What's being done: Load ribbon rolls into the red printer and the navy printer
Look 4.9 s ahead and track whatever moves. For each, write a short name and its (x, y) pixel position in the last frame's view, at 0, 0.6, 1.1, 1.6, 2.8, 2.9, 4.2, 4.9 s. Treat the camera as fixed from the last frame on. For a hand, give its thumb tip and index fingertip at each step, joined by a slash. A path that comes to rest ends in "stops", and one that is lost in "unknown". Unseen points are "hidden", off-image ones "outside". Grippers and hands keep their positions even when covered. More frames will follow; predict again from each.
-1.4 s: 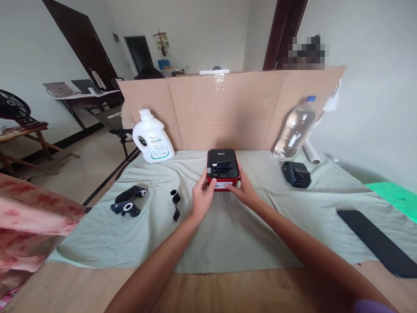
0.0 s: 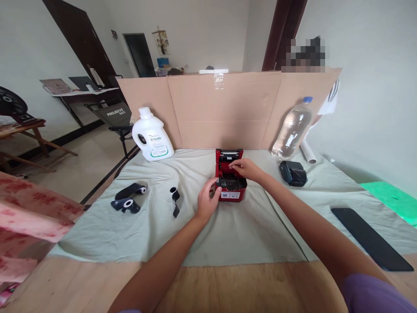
black ribbon roll: (175, 196) (175, 196) (175, 196) (175, 196) (231, 171) (228, 175) (229, 175) hidden
black ribbon roll: (227, 169) (223, 176) (151, 192) (153, 188) stops
left hand: (219, 187)/(218, 180) (220, 188)/(218, 180) (221, 188)/(220, 178) (222, 187)/(220, 178) (221, 184)/(217, 170) (220, 180)/(220, 167) (232, 190)/(232, 182) (231, 191)/(230, 183)
right hand: (233, 167)/(227, 169) (222, 169)/(218, 170) (152, 185)/(150, 180) (157, 184)/(163, 181) (232, 174)/(233, 165) (230, 175)/(231, 167) (237, 159)/(239, 163) (235, 171)/(238, 157)

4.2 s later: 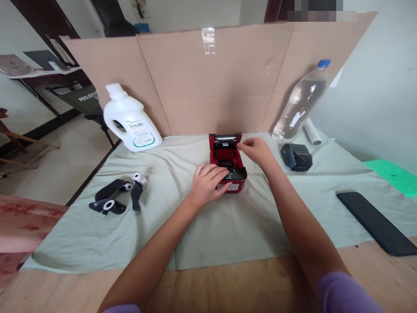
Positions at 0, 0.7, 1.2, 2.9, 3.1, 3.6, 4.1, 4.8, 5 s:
red printer with black lid: (228, 165) (227, 168) (227, 166) (138, 155) stops
small navy printer: (296, 156) (296, 156) (296, 156) (296, 156) (296, 156) (295, 157) (226, 169) stops
left hand: (229, 182)/(229, 173) (228, 183)/(227, 174) (229, 182)/(222, 166) unknown
right hand: (234, 145)/(236, 150) (232, 159)/(235, 142) (235, 160)/(237, 143) (177, 166)/(177, 151) (248, 154)/(250, 145) (285, 154)/(302, 147) (215, 168)/(228, 159) (236, 166)/(231, 162) (235, 167)/(230, 164)

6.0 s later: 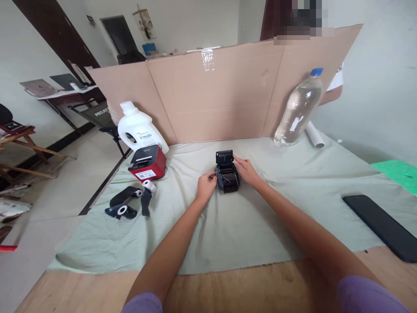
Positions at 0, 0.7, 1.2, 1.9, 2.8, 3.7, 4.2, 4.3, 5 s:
black ribbon roll: (149, 191) (149, 191) (149, 191) (145, 190) (171, 176) (226, 168) (229, 174) (229, 174) hidden
black ribbon roll: (227, 174) (224, 158) (166, 179) stops
left hand: (215, 177)/(218, 173) (215, 177)/(219, 173) (217, 177)/(219, 172) (216, 177)/(219, 172) (208, 174)/(214, 175) (224, 179)/(227, 173) (224, 188)/(232, 183) (225, 189)/(232, 185) (224, 188)/(224, 172)
right hand: (235, 163)/(231, 156) (225, 161)/(224, 156) (164, 179)/(164, 175) (143, 185)/(143, 180) (181, 170)/(184, 166) (233, 165)/(226, 164) (231, 155)/(229, 150) (231, 164)/(227, 162) (228, 171)/(226, 162)

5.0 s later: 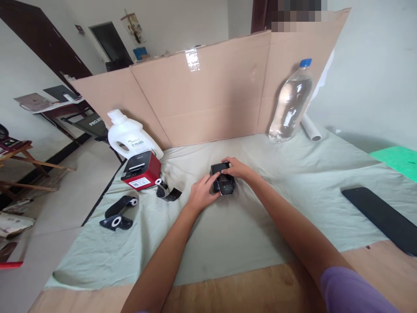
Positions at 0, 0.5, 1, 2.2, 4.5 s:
red printer with black lid: (141, 170) (141, 170) (141, 170) (141, 170) (165, 146)
small navy printer: (222, 178) (223, 177) (224, 178) (224, 178) (292, 155)
left hand: (220, 191)/(219, 174) (221, 191)/(216, 173) (223, 193)/(218, 172) (223, 192)/(219, 172) (149, 148)/(153, 142)
right hand: (223, 172)/(221, 163) (224, 171)/(222, 162) (227, 168)/(227, 166) (228, 170)/(227, 164) (164, 160)/(171, 134)

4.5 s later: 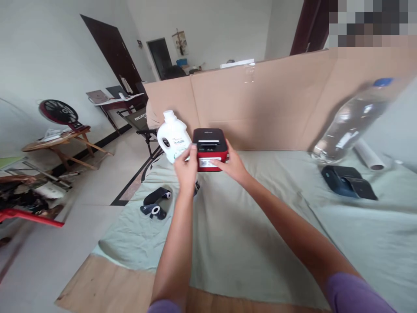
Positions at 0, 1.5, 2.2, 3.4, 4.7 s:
red printer with black lid: (210, 150) (264, 189) (263, 185) (262, 187) hidden
black ribbon roll: hidden hidden (259, 177) (256, 176) (196, 192)
left hand: (202, 149)/(203, 144) (249, 195)/(249, 189) stops
right hand: (211, 163)/(219, 139) (274, 199)/(277, 178) (268, 170)/(269, 175) (258, 176)/(254, 175) (197, 189)/(194, 185)

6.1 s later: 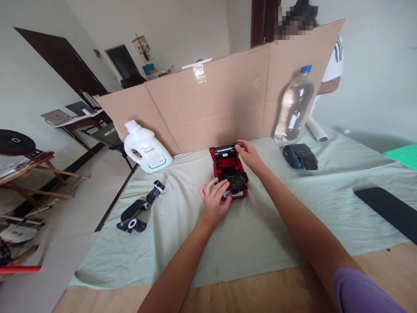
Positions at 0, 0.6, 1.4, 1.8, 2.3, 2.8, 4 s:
red printer with black lid: (229, 172) (231, 176) (231, 176) (231, 177) (231, 176) (231, 177) (154, 174)
black ribbon roll: (157, 189) (157, 189) (157, 189) (157, 189) (157, 187) (156, 213) (156, 213)
left hand: (227, 192)/(230, 184) (223, 190)/(220, 175) (223, 191)/(217, 175) (210, 185)/(207, 174) (160, 183)/(158, 180) (188, 189)/(186, 182) (140, 175)/(141, 172)
right hand: (237, 145)/(235, 143) (242, 168)/(240, 155) (242, 167)/(239, 158) (241, 168)/(237, 158) (242, 168)/(238, 159) (246, 177)/(241, 164) unknown

